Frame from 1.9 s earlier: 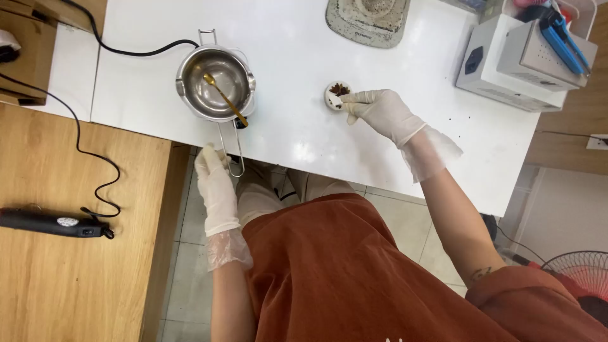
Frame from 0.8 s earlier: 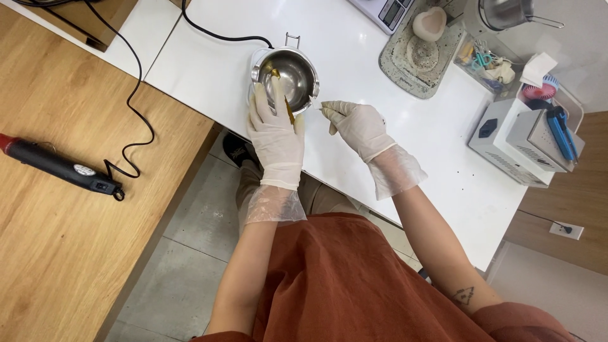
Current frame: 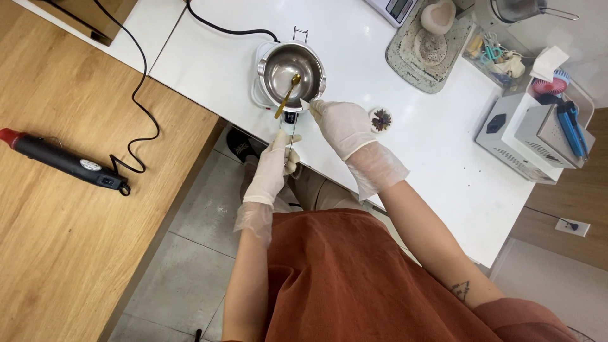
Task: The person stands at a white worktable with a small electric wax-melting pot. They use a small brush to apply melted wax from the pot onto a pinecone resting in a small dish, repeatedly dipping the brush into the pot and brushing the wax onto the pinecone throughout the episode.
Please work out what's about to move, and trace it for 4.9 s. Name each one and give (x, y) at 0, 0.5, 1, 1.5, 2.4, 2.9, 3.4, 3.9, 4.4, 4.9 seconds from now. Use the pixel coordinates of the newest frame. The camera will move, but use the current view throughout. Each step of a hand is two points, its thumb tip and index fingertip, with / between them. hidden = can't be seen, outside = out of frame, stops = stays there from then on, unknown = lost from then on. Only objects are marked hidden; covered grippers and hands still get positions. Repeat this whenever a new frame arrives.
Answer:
small yellow-handled tool with white tip: (313, 109) (316, 111) (317, 110) (311, 110) (389, 153) (414, 146) (407, 143) (410, 138) (412, 123) (411, 121)
steel melting pot with wire handle: (292, 75) (289, 75) (287, 75) (287, 73) (288, 72) (293, 68) (302, 68) (303, 71) stops
left hand: (282, 133)/(297, 140) (279, 130)/(299, 145) (283, 133)/(303, 147) (290, 131)/(312, 142) (289, 127)/(309, 139) (280, 125)/(301, 138) (279, 131)/(296, 139) (282, 135)/(298, 144) stops
right hand: (310, 111)/(315, 108) (315, 114)/(318, 112) (321, 118)/(315, 99) (323, 125)/(313, 98) (386, 154)/(387, 144) (414, 148)/(414, 142) (405, 143)/(407, 139) (409, 138)/(410, 133) (413, 123)/(410, 116) (412, 123)/(408, 117)

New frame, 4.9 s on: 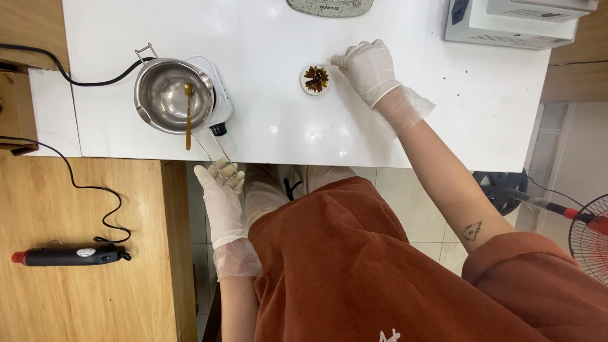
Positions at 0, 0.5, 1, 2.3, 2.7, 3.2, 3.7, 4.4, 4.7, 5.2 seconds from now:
small yellow-handled tool with white tip: (340, 65) (340, 66) (340, 69) (225, 120) (207, 122) (221, 124) (282, 134) (350, 78) (345, 48) (334, 45)
left hand: (195, 168)/(225, 160) (195, 167)/(225, 160) (196, 168)/(226, 161) (210, 149)/(240, 143) (209, 145)/(237, 145) (211, 145)/(236, 145) (203, 144)/(232, 145) (194, 149)/(224, 146) stops
right hand: (341, 67)/(334, 61) (340, 68)/(335, 62) (340, 70)/(334, 64) (228, 131)/(213, 110) (230, 134)/(198, 111) (244, 132)/(213, 112) (276, 135)/(270, 122) (352, 84)/(347, 75) (346, 51)/(341, 44) (334, 48)/(327, 40)

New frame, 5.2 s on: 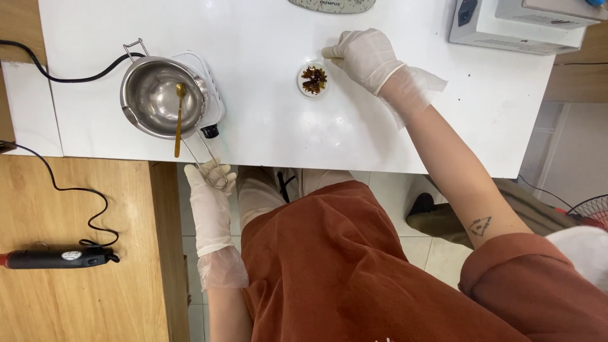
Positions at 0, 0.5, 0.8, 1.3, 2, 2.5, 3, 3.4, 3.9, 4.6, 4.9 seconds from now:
small yellow-handled tool with white tip: (333, 57) (328, 60) (327, 59) (328, 61) (314, 101) (239, 131) (201, 117) (204, 115) (239, 126) (202, 127) (202, 130)
steel melting pot with wire handle: (163, 98) (164, 98) (163, 97) (161, 96) (160, 96) (170, 98) (168, 82) stops
left hand: (185, 168)/(217, 161) (185, 168)/(217, 161) (186, 167)/(217, 161) (185, 167)/(218, 160) (184, 165)/(216, 156) (202, 151)/(234, 149) (207, 135)/(236, 138) stops
right hand: (332, 60)/(326, 51) (328, 62)/(322, 55) (327, 62)/(321, 55) (327, 63)/(321, 57) (314, 112)/(307, 101) (237, 140)/(231, 122) (208, 125)/(194, 108) (224, 125)/(200, 107) (246, 133)/(233, 118) (195, 131)/(197, 132) (195, 133)/(207, 139)

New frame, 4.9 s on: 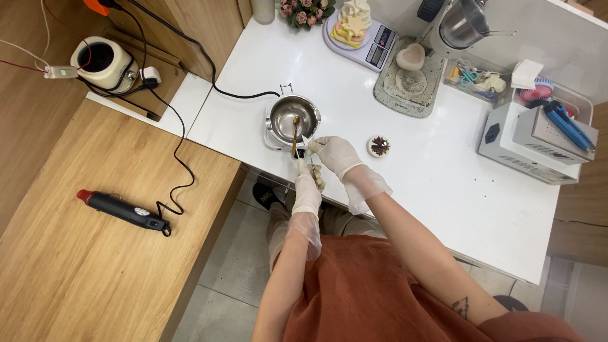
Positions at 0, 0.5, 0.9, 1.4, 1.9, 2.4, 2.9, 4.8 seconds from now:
small yellow-handled tool with white tip: (313, 145) (314, 141) (326, 152) (398, 172) (416, 138) (408, 138) (406, 140) (392, 146)
steel melting pot with wire handle: (294, 119) (295, 117) (294, 118) (299, 115) (312, 108) (312, 109) (314, 110) (306, 113)
right hand: (310, 144)/(311, 154) (315, 141)/(318, 145) (323, 152)/(332, 157) (393, 173)/(396, 173) (416, 139)/(414, 134) (408, 139)/(406, 136) (407, 142)/(405, 137) (392, 148)/(382, 146)

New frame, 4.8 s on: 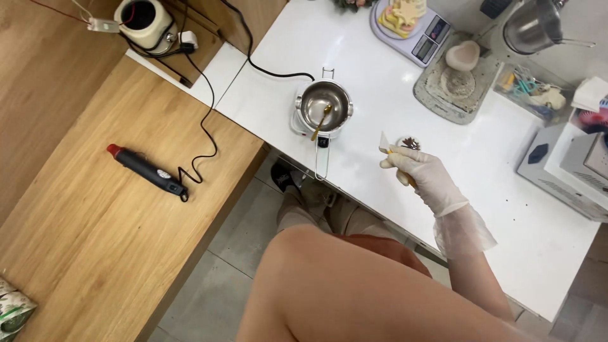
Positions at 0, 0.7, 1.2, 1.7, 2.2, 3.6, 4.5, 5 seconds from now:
small yellow-handled tool with white tip: (392, 156) (357, 154) (338, 143) (337, 135) (324, 131) (339, 140) (345, 165) (432, 169)
steel melting pot with wire handle: (324, 106) (324, 106) (324, 106) (324, 106) (324, 106) (295, 98) (300, 98) (309, 98)
right hand: (391, 158)/(383, 153) (353, 155)/(348, 145) (334, 149)/(335, 138) (336, 142)/(337, 128) (331, 147)/(322, 123) (338, 144)/(335, 135) (347, 165)/(337, 168) (428, 176)/(426, 169)

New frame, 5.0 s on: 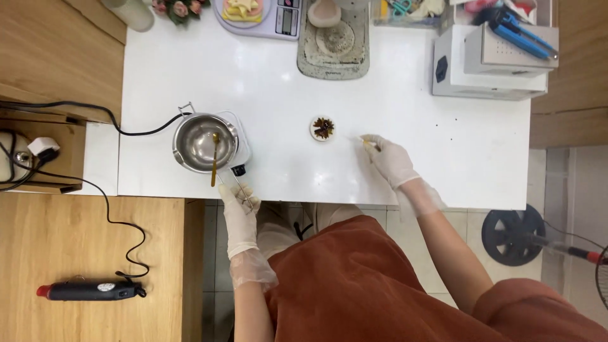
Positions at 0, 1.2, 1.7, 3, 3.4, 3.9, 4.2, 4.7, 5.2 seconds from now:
small yellow-handled tool with white tip: (368, 142) (344, 146) (347, 126) (341, 131) (336, 138) (297, 162) (270, 173) (225, 134) (212, 141)
steel melting pot with wire handle: (205, 143) (213, 144) (209, 146) (207, 146) (204, 146) (202, 144) (197, 151) (190, 157) (182, 157)
left hand: (221, 187)/(247, 188) (233, 201)/(257, 199) (227, 204)/(250, 202) (222, 208)/(246, 204) (221, 207)/(245, 203) (225, 198)/(248, 193) (225, 197)/(247, 190) (205, 202)/(226, 200) (193, 200)/(217, 211)
right hand: (366, 151)/(364, 143) (345, 151)/(346, 141) (349, 132)/(346, 120) (340, 134)/(337, 125) (333, 141)/(331, 131) (298, 160)/(285, 158) (271, 172)/(258, 169) (237, 144)/(215, 131) (225, 140)/(204, 136)

